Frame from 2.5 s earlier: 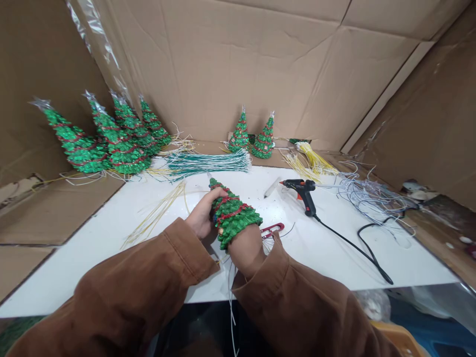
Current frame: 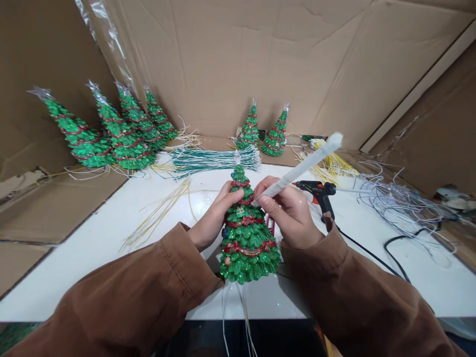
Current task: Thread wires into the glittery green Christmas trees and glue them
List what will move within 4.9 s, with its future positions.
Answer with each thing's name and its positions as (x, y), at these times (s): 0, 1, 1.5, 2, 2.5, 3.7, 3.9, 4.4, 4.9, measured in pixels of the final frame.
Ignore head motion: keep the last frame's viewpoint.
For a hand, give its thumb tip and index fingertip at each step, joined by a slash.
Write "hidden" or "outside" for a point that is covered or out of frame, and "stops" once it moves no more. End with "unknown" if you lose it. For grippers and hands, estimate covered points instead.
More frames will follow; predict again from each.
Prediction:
glittery green Christmas tree: (246, 230) (247, 228) (242, 231) (244, 230) (248, 231) (238, 224) (235, 222) (239, 211) (236, 214)
white pen-shaped tool: (297, 172) (309, 187) (294, 170) (294, 178) (311, 183) (276, 194) (272, 195) stops
left hand: (246, 191)/(250, 187) (244, 186)/(243, 193) (242, 190)/(248, 187) (243, 190)/(247, 189) (248, 190)/(246, 194) (232, 183)/(241, 186) (223, 183)/(236, 182) (233, 179)/(236, 176) (221, 173)/(236, 174)
right hand: (261, 198)/(258, 204) (259, 204)/(260, 212) (272, 179)/(270, 174) (277, 185)/(265, 195) (272, 198)/(257, 208) (260, 188)/(259, 191) (245, 215)/(233, 198) (241, 219)/(247, 190) (232, 229)/(237, 197)

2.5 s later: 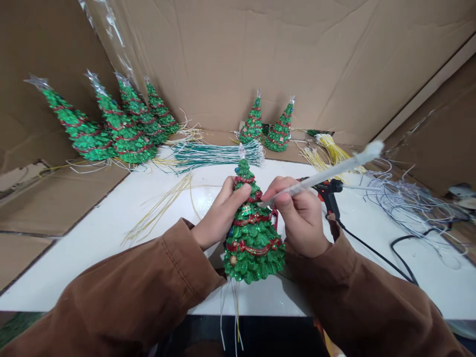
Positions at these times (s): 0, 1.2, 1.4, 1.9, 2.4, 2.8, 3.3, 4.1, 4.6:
glittery green Christmas tree: (251, 228) (238, 219) (236, 217) (240, 207) (237, 209) (240, 204) (239, 201) (234, 200) (238, 203)
white pen-shaped tool: (320, 178) (281, 190) (276, 192) (276, 192) (276, 192) (276, 192) (276, 192) (274, 192) (309, 169)
left hand: (251, 185)/(248, 190) (234, 178)/(243, 181) (225, 177)/(239, 177) (236, 174)/(239, 171) (223, 167)/(238, 168) (227, 165)/(240, 171) (230, 168)/(242, 165) (225, 162)/(239, 167) (231, 166)/(244, 173)
right hand: (277, 194)/(261, 204) (263, 184)/(262, 186) (248, 211)/(235, 193) (243, 216)/(250, 185) (234, 225)/(239, 193) (233, 224)/(248, 188) (235, 223)/(248, 191) (272, 201)/(275, 202) (279, 186)/(280, 185)

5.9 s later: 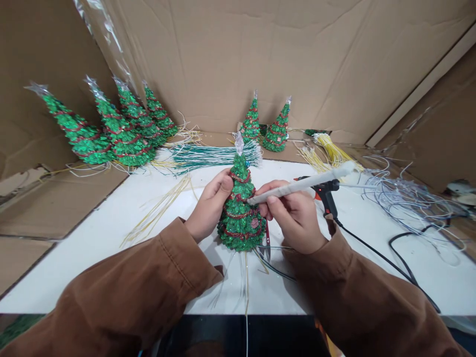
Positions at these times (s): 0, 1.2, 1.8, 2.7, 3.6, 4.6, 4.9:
glittery green Christmas tree: (241, 206) (239, 198) (239, 198) (239, 198) (239, 198) (240, 199) (236, 198)
white pen-shaped tool: (301, 185) (263, 197) hidden hidden hidden (258, 193) (258, 193)
yellow and white wire: hidden hidden (197, 199) (194, 196) (217, 208) (315, 186) (314, 186)
left hand: (232, 175)/(247, 174) (213, 158)/(218, 161) (198, 189)/(188, 195) (189, 189)/(185, 193) (204, 190)/(204, 195) (239, 194)/(234, 153) (241, 185)/(232, 178)
right hand: (266, 200)/(256, 203) (267, 196)/(268, 198) (260, 191)/(266, 209) (258, 193)/(262, 211) (269, 213)/(267, 218) (296, 184)/(285, 191) (287, 188)/(275, 195)

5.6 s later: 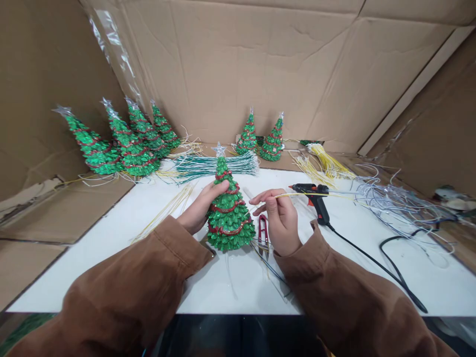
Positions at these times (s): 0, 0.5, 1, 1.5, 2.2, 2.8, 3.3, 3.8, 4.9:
yellow and white wire: (299, 194) (313, 206) (315, 224) (304, 253) (269, 272) (287, 227) (295, 230) (287, 242) (224, 184)
left hand: (231, 182)/(236, 189) (233, 184)/(233, 180) (229, 181)/(231, 185) (230, 181)/(233, 183) (228, 179)/(233, 185) (215, 178)/(228, 184) (214, 184)/(228, 184) (217, 186)/(230, 189) (207, 178)/(220, 179)
right hand: (269, 197)/(260, 202) (266, 205)/(257, 209) (260, 209)/(251, 213) (255, 215)/(246, 216) (245, 227)/(240, 231) (251, 210)/(257, 208) (238, 213)/(239, 229) (243, 222)/(244, 236) (248, 218)/(251, 227)

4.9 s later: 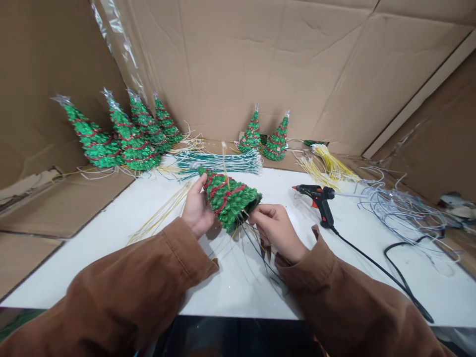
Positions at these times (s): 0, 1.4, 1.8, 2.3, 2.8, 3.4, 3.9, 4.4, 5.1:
glittery green Christmas tree: (230, 198) (236, 209) (235, 206) (236, 208) (237, 209) (245, 221) (246, 224) (237, 222) (228, 209)
yellow and white wire: (227, 181) (236, 195) (235, 191) (239, 193) (242, 233) (225, 255) stops
left hand: (209, 175)/(223, 176) (222, 186)/(233, 190) (220, 183)/(231, 188) (224, 184)/(230, 189) (225, 183)/(230, 190) (238, 189)/(248, 200) (239, 191)/(251, 200) (233, 188)/(241, 200) (218, 180)/(224, 184)
right hand: (251, 218)/(253, 227) (246, 220)/(250, 231) (249, 228)/(257, 239) (245, 234)/(247, 241) (247, 260)/(260, 258) (269, 203)/(266, 200) (255, 211)/(254, 216) (276, 184)/(265, 190) (255, 235)/(259, 227)

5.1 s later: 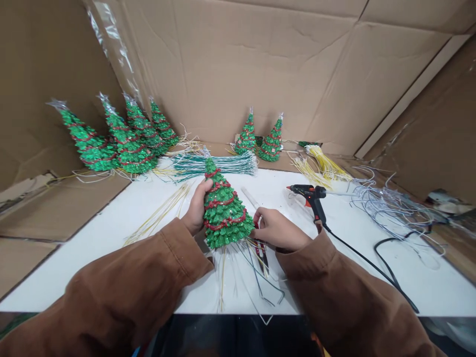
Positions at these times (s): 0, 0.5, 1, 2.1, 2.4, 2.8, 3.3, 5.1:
glittery green Christmas tree: (224, 209) (217, 199) (215, 198) (217, 200) (217, 200) (218, 201) (219, 200) (221, 206)
red thread snips: (260, 243) (276, 178) (253, 198) (249, 212) (247, 212) (247, 211) (250, 213) (262, 205)
left hand: (214, 182)/(219, 186) (203, 175)/(212, 184) (197, 175)/(200, 173) (210, 182)/(204, 184) (211, 184)/(204, 185) (213, 185)/(204, 185) (214, 185)/(205, 185) (210, 177)/(217, 188)
right hand: (252, 235)/(255, 227) (278, 181)/(279, 182) (253, 203)/(252, 206) (246, 212)/(246, 222) (246, 213)/(246, 225) (246, 212)/(246, 224) (246, 214)/(244, 222) (263, 208)/(263, 203)

